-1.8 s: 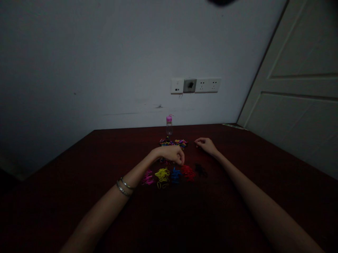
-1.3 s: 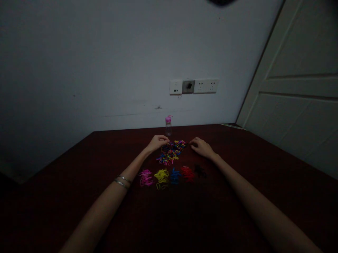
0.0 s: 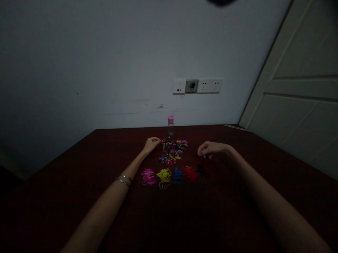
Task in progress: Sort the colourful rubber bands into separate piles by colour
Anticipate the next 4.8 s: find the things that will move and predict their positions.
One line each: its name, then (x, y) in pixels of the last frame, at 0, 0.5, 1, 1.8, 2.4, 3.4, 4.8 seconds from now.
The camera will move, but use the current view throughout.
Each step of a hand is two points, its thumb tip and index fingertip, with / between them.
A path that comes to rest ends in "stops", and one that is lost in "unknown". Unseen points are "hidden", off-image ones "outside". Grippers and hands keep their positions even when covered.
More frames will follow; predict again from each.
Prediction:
right hand: (201, 155)/(199, 156) (198, 150)/(195, 151) (202, 142)/(200, 143) (201, 142)/(200, 143) (201, 143)/(200, 144) (201, 143)/(200, 144) (197, 141)/(196, 142)

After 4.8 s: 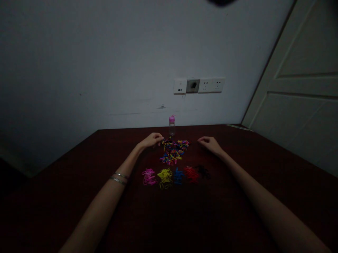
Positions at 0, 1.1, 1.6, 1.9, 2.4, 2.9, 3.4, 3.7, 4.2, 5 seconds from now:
red rubber band: (164, 140) (175, 141) (178, 150) (185, 169) hidden hidden hidden hidden hidden hidden
blue rubber band: hidden hidden hidden hidden hidden (184, 151) (185, 150) (186, 151) (177, 169) hidden
left hand: (164, 138)/(163, 141) (176, 140)/(173, 144) (179, 151)/(177, 153) (183, 169)/(181, 169) (176, 144)/(172, 150) (153, 134)/(154, 139) (153, 135)/(154, 140) (154, 135)/(154, 140) (157, 137)/(157, 142) (165, 150)/(166, 149)
right hand: (199, 141)/(198, 142) (177, 148)/(177, 149) (185, 149)/(184, 148) (190, 147)/(188, 146) (191, 149)/(189, 148) (187, 153)/(184, 152) (188, 152)/(186, 151) (189, 152)/(188, 151) (183, 170)/(178, 169) (195, 146)/(193, 146)

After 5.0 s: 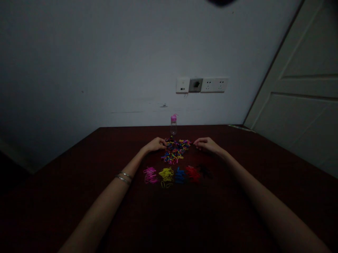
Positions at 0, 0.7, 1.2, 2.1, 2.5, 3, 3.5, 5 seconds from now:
red rubber band: hidden hidden hidden (166, 149) (165, 147) (169, 157) (191, 167) hidden
left hand: (166, 149)/(167, 148) (167, 148)/(164, 148) (167, 149)/(164, 149) (166, 149)/(165, 149) (164, 146)/(165, 146) (168, 157)/(169, 157) (190, 167)/(191, 167) (157, 140)/(158, 141)
right hand: (196, 145)/(194, 145) (197, 146)/(195, 146) (196, 146)/(194, 147) (196, 146)/(194, 147) (196, 146)/(194, 147) (196, 146)/(194, 147) (196, 147)/(194, 147) (189, 149)/(189, 150)

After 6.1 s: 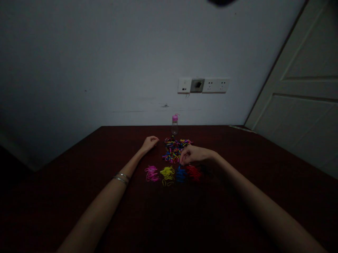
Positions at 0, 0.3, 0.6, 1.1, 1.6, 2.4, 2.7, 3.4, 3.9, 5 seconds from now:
left hand: (159, 140)/(159, 141) (159, 140)/(159, 141) (159, 141)/(159, 142) (159, 143)/(160, 142) (162, 151)/(162, 152) (163, 157)/(163, 157) (162, 155)/(162, 156) (155, 149)/(156, 150) (152, 154)/(152, 155) (146, 133)/(146, 134)
right hand: (184, 165)/(181, 165) (184, 167)/(180, 168) (186, 158)/(182, 158) (203, 142)/(202, 143) stops

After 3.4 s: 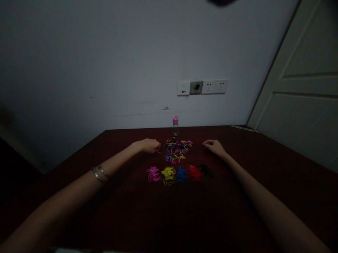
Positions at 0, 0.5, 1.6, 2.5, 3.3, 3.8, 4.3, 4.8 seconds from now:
yellow rubber band: hidden hidden hidden (185, 157) (185, 156) (186, 150) (187, 150) (183, 153)
left hand: (157, 150)/(158, 152) (154, 155)/(154, 157) (148, 135)/(149, 136) (146, 136)/(147, 136) (146, 137)/(147, 135) stops
right hand: (204, 144)/(203, 145) (204, 144)/(203, 145) (204, 145)/(203, 146) (186, 160)/(186, 158) (188, 158)/(187, 158) (189, 151)/(188, 152) (191, 151)/(189, 152) (185, 153)/(182, 154)

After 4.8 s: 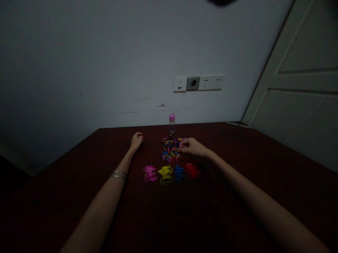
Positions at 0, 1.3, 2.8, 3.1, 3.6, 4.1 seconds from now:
black rubber band: hidden (157, 147) (200, 158) hidden hidden hidden
left hand: (142, 138)/(143, 134) (154, 145)/(155, 145) (197, 157)/(199, 158) (199, 153)/(200, 154) (152, 134)/(153, 135) (150, 135)/(151, 136)
right hand: (181, 151)/(179, 152) (198, 140)/(198, 141) (199, 142)/(198, 143) (200, 143)/(198, 144) (199, 144)/(198, 145) (194, 150)/(193, 152)

